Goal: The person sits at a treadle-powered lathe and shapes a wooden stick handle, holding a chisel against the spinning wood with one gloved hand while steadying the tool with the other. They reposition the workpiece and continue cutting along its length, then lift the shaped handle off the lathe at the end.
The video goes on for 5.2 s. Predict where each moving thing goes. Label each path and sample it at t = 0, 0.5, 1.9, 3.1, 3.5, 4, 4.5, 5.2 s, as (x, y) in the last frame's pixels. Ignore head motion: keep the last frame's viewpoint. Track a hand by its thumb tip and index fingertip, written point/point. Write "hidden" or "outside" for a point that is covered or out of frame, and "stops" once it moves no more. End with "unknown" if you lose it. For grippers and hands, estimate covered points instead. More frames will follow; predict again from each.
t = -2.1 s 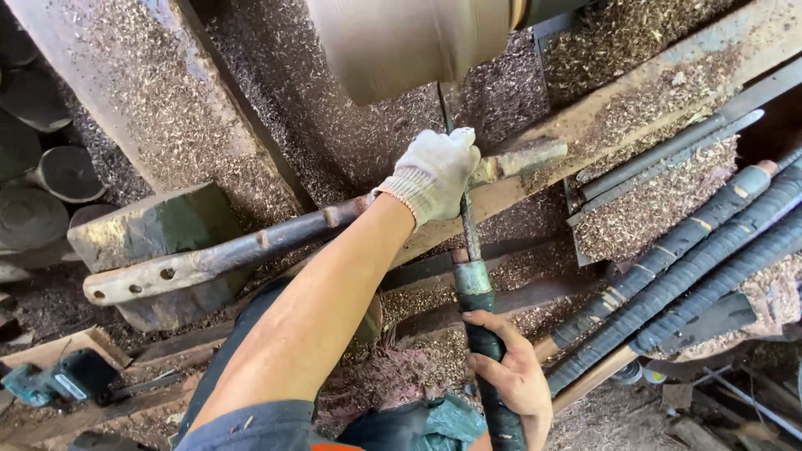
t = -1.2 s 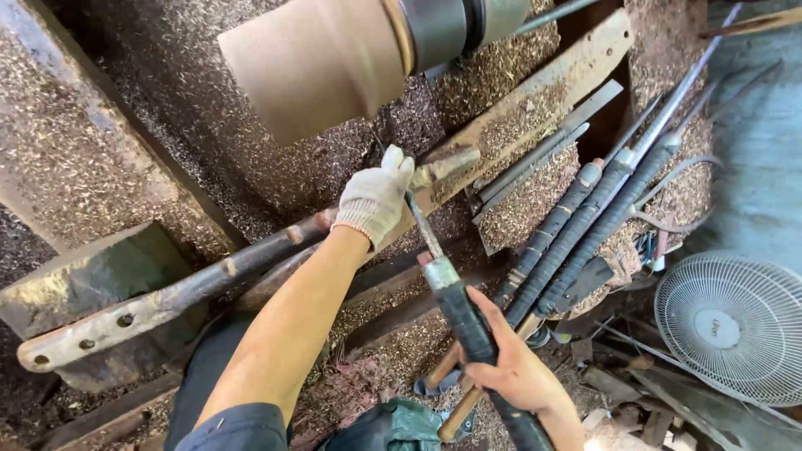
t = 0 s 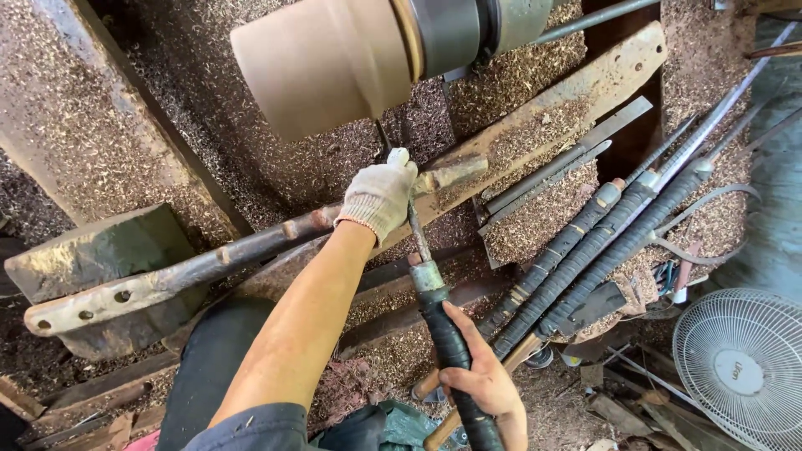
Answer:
long chisel with black-wrapped handle: (435, 304) (449, 300) (441, 305) (440, 303) (433, 302) (450, 300) (456, 298) (433, 308)
left hand: (397, 197)/(401, 181) (400, 193)/(405, 181) (402, 191)/(408, 178) (398, 191)/(406, 177) (395, 194)/(409, 175) (400, 194)/(405, 176) (403, 193)/(406, 176) (406, 182)/(412, 168)
right hand: (444, 380)/(447, 305) (464, 376)/(460, 302) (449, 381)/(450, 310) (448, 381)/(448, 311) (438, 381)/(442, 311) (463, 376)/(455, 304) (475, 376)/(464, 307) (441, 385)/(444, 316)

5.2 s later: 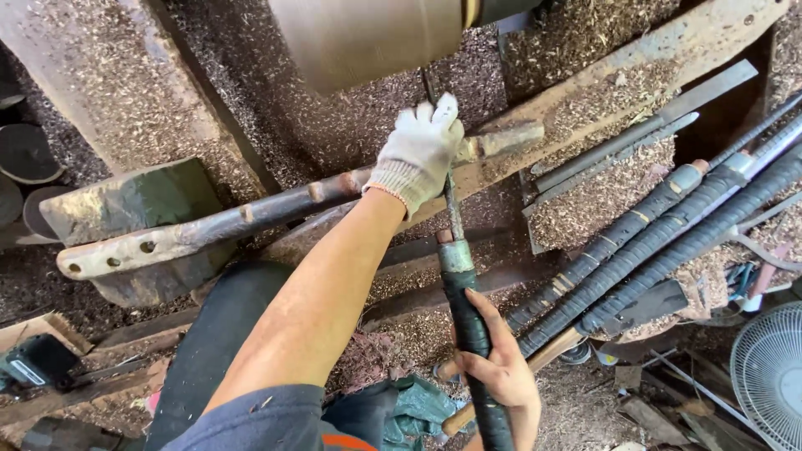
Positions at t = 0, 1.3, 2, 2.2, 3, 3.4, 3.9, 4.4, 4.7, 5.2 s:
long chisel with black-wrapped handle: (460, 284) (457, 282) (484, 273) (496, 269) (487, 270) (462, 276) (437, 273) (450, 272) (437, 272) (419, 268)
left hand: (441, 150)/(448, 136) (438, 142)/(434, 137) (440, 153)/(432, 137) (436, 158)/(425, 141) (435, 162)/(431, 139) (432, 157)/(432, 135) (431, 149)/(440, 131) (432, 155)/(439, 128) (428, 154)/(439, 128) (422, 150)/(436, 122)
right hand: (463, 363)/(471, 294) (455, 361)/(463, 295) (495, 351)/(487, 281) (516, 343)/(502, 276) (503, 350)/(494, 284) (465, 358)/(468, 294) (426, 351)/(443, 292) (439, 351)/(449, 287) (419, 352)/(435, 290) (392, 345)/(419, 285)

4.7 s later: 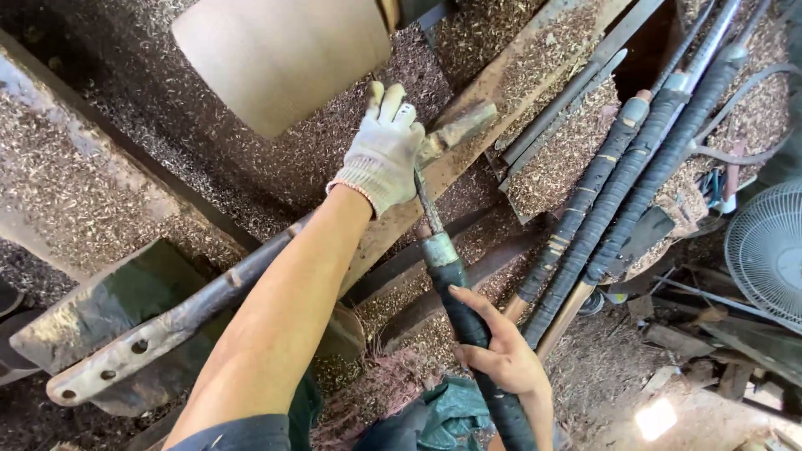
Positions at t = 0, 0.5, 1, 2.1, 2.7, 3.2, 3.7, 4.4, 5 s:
long chisel with black-wrapped handle: (449, 277) (431, 278) (433, 279) (476, 270) (492, 264) (468, 278) (444, 288) (495, 275) (502, 269)
left hand: (403, 171)/(404, 144) (395, 169)/(399, 140) (400, 154)/(409, 140) (400, 179)/(400, 154) (406, 183)/(406, 159) (403, 181)/(408, 158) (411, 164)/(414, 148) (421, 166)/(417, 153) (420, 171)/(419, 154)
right hand: (459, 358)/(453, 293) (431, 360)/(437, 294) (436, 358)/(444, 292) (512, 337)/(482, 272) (535, 331)/(499, 269) (495, 354)/(477, 293) (461, 361)/(457, 297) (530, 347)/(505, 289) (545, 344)/(514, 288)

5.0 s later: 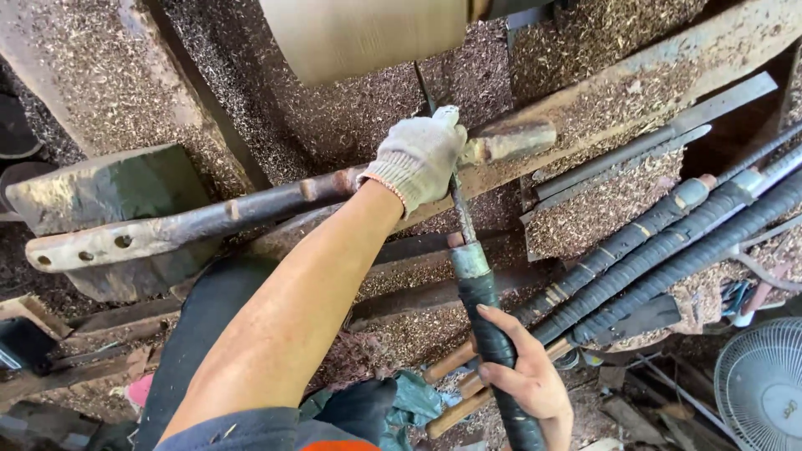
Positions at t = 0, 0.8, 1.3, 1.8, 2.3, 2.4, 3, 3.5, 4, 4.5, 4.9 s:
long chisel with black-wrapped handle: (476, 288) (436, 300) (440, 295) (484, 288) (501, 282) (496, 283) (461, 295) (442, 291) (660, 341) outside (709, 188)
notched tool-rest bar with holes: (288, 198) (288, 198) (288, 198) (288, 198) (288, 198) (288, 198) (288, 198) (288, 198) (369, 155) (453, 120) (464, 134)
left hand: (441, 158)/(448, 141) (449, 159)/(447, 148) (429, 163)/(437, 144) (428, 182)/(429, 154) (428, 188)/(427, 157) (430, 187)/(429, 157) (431, 180)/(443, 156) (439, 175)/(456, 154) (299, 181)/(310, 118) (365, 139)/(387, 89) (390, 156)/(396, 101)
right hand: (484, 377)/(480, 312) (423, 381)/(445, 317) (430, 374)/(440, 313) (498, 361)/(484, 304) (521, 355)/(501, 300) (512, 358)/(494, 302) (459, 374)/(459, 315) (423, 365)/(437, 307) (599, 396)/(654, 333) (745, 309)/(784, 275) (617, 222)/(659, 216)

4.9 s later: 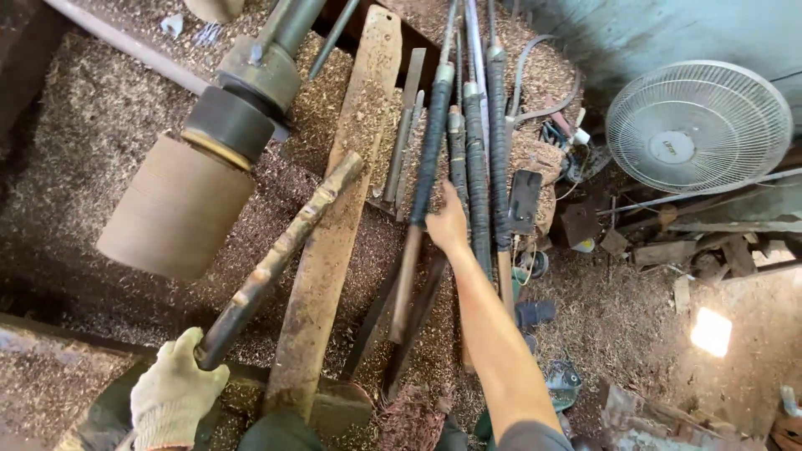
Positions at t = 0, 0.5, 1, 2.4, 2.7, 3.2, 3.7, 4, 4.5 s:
long hook-tipped chisel with black-wrapped handle: (497, 119) (521, 141) outside outside outside outside outside outside outside
notched tool-rest bar with holes: (238, 313) (241, 297) (223, 315) (211, 418) (204, 388) (203, 364) (197, 374) (225, 374) (174, 423)
left hand: (223, 370)/(196, 335) (228, 348)/(197, 317) (226, 347)/(194, 327) outside/(166, 446) (200, 441)/(166, 411) (182, 427)/(150, 407) (195, 413)/(167, 394) (231, 414)/(206, 375) outside/(164, 445)
right hand: (436, 210)/(452, 178) (493, 278)/(505, 268) outside outside/(456, 378) (458, 421)/(450, 347) (452, 417)/(446, 347) (451, 405)/(446, 339) (446, 409)/(446, 344) outside

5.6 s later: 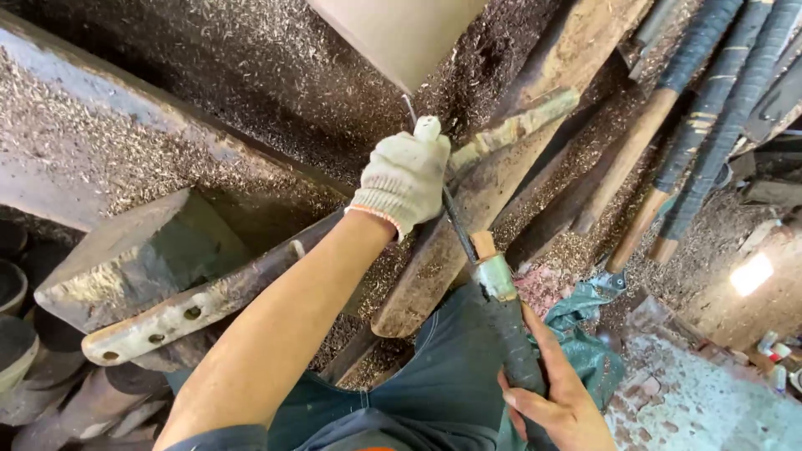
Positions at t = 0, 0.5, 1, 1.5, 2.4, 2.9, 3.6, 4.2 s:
long hook-tipped chisel with black-wrapped handle: (509, 326) (501, 326) stops
left hand: (437, 160)/(435, 146) (432, 169)/(429, 146) (429, 185)/(429, 161) (434, 195)/(426, 160) (420, 191)/(417, 165) (427, 185)/(426, 160) (438, 192)/(429, 159) (433, 189)/(427, 163)
right hand: (506, 397)/(519, 304) (497, 391)/(515, 304) (485, 392)/(505, 305) (488, 388)/(506, 302) (490, 385)/(503, 301) (484, 395)/(509, 307) (493, 390)/(511, 302) (492, 387)/(510, 304)

